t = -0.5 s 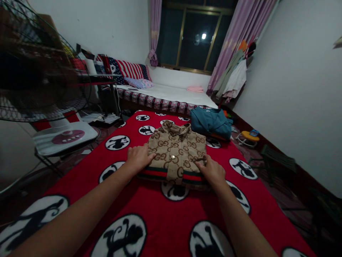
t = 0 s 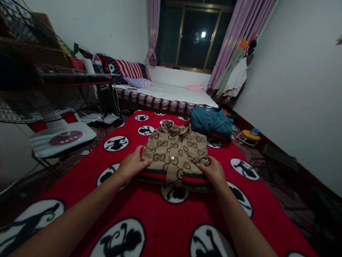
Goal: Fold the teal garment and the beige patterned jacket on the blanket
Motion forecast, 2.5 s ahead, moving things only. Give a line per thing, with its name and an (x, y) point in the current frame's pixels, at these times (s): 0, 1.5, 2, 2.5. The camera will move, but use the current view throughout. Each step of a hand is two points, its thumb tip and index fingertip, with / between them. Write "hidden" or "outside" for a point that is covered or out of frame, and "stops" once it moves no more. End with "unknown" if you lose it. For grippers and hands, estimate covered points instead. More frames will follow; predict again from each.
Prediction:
beige patterned jacket: (174, 153) (249, 114) (221, 114) (210, 115)
left hand: (151, 159)/(143, 148) (174, 154)/(177, 147) (176, 160)/(180, 155) (177, 160)/(180, 154)
right hand: (198, 164)/(204, 157) (244, 124)/(245, 122) unknown

